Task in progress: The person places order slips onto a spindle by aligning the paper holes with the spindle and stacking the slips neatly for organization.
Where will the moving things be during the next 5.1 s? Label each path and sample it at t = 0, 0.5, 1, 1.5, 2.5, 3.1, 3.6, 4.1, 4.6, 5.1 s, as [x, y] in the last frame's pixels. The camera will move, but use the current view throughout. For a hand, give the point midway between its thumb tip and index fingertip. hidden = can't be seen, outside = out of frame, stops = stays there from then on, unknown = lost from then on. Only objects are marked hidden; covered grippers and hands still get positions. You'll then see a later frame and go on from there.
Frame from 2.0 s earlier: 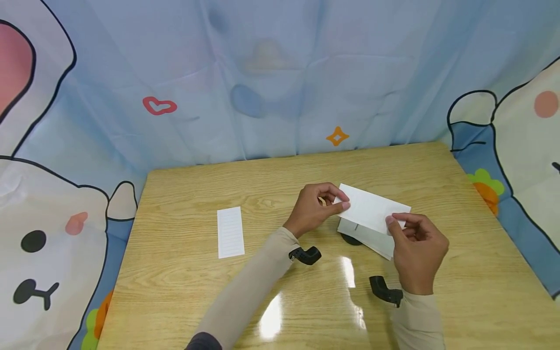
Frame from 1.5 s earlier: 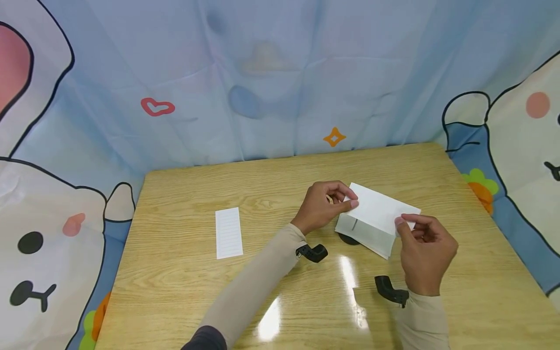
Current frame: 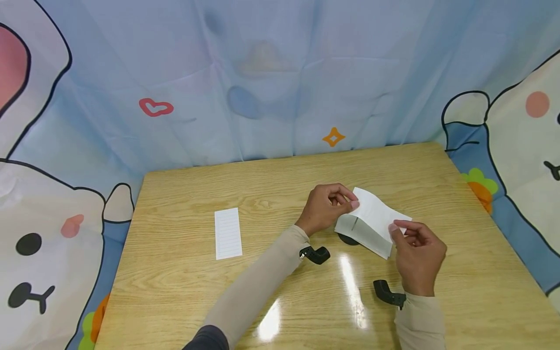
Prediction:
white paper order slip: [377, 214] [374, 214] [371, 222] [364, 228] [360, 233] [360, 235] [360, 235] [358, 233] stops
left hand: [371, 203] [370, 203] [363, 210] [356, 217] [353, 218] [352, 219] [352, 219] [350, 216] [335, 214] [317, 210]
right hand: [406, 222] [402, 221] [401, 223] [394, 231] [386, 238] [390, 242] [389, 241] [376, 238] [354, 239] [332, 240]

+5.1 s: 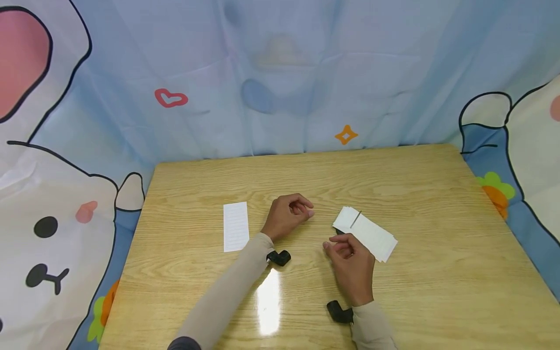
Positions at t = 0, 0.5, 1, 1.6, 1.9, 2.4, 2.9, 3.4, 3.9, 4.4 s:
left hand: [327, 208] [312, 206] [297, 203] [277, 200] [268, 200] [262, 200] stops
right hand: [341, 239] [331, 238] [319, 238] [310, 238] [306, 238] [303, 239] [302, 240] [288, 242] [281, 236] [278, 234]

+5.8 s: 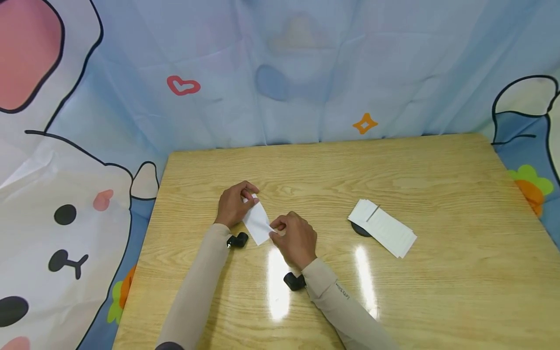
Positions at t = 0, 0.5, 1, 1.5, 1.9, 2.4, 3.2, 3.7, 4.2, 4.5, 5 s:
white paper order slip: [256, 220] [257, 219] [258, 219] [259, 218] [266, 214] [269, 211] [296, 204] [328, 198] [360, 194] [379, 194] [398, 200]
left hand: [275, 195] [274, 195] [274, 195] [272, 193] [273, 193] [270, 195] [292, 191] [319, 184] [348, 181] [364, 182] [383, 185]
right hand: [286, 229] [287, 224] [285, 223] [287, 224] [295, 219] [294, 216] [322, 209] [355, 203] [391, 199] [411, 199] [431, 205]

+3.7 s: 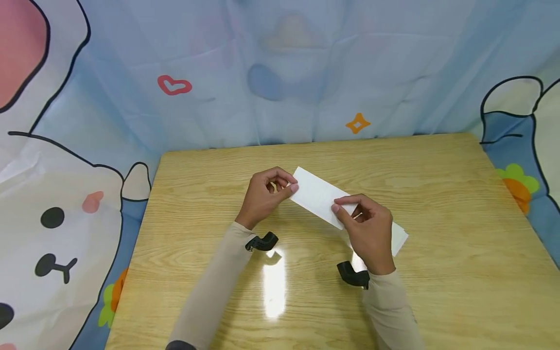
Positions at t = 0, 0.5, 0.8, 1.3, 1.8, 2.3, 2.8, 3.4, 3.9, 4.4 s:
white paper order slip: [320, 198] [352, 194] [370, 194] [388, 199] [397, 206] [395, 208] [388, 214] [382, 220] [377, 224] hidden
left hand: [311, 185] [340, 181] [357, 181] [375, 185] [385, 190] [384, 192] [380, 197] [375, 204] [372, 208] unknown
right hand: [347, 203] [383, 199] [402, 199] [421, 204] [430, 211] [426, 214] [417, 219] [409, 224] [405, 227] unknown

